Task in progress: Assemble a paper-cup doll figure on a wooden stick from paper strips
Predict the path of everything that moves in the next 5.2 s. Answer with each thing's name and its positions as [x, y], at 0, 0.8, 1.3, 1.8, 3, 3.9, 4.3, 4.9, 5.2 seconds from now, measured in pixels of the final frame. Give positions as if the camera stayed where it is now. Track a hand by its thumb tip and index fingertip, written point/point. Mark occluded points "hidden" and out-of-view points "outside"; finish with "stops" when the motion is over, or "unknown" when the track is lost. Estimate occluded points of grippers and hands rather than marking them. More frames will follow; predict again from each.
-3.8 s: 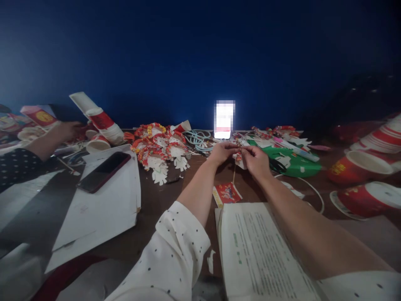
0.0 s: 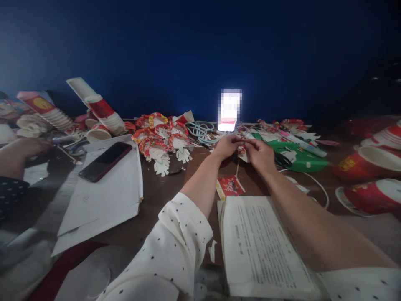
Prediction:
left hand: [243, 143]/[244, 142] [243, 146]/[244, 144] [242, 146]/[245, 143] [246, 139]/[244, 142] [251, 146]/[248, 140] [250, 146]/[246, 142] [251, 145]/[246, 143] [249, 137]/[245, 143] [248, 147]/[248, 141]

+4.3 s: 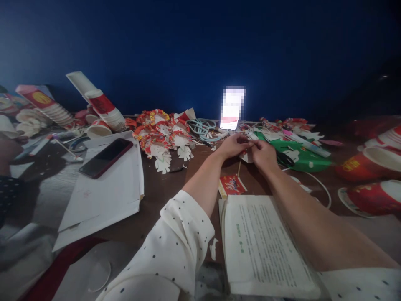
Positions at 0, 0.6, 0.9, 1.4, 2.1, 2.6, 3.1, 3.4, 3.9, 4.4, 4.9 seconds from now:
left hand: [253, 144]/[248, 141] [252, 136]/[248, 141] [250, 145]/[250, 140] [246, 143]/[249, 141] [244, 144]/[248, 141] [244, 144]/[250, 143] [246, 142]/[249, 141] [246, 142]/[249, 141] [246, 144]/[249, 142] stops

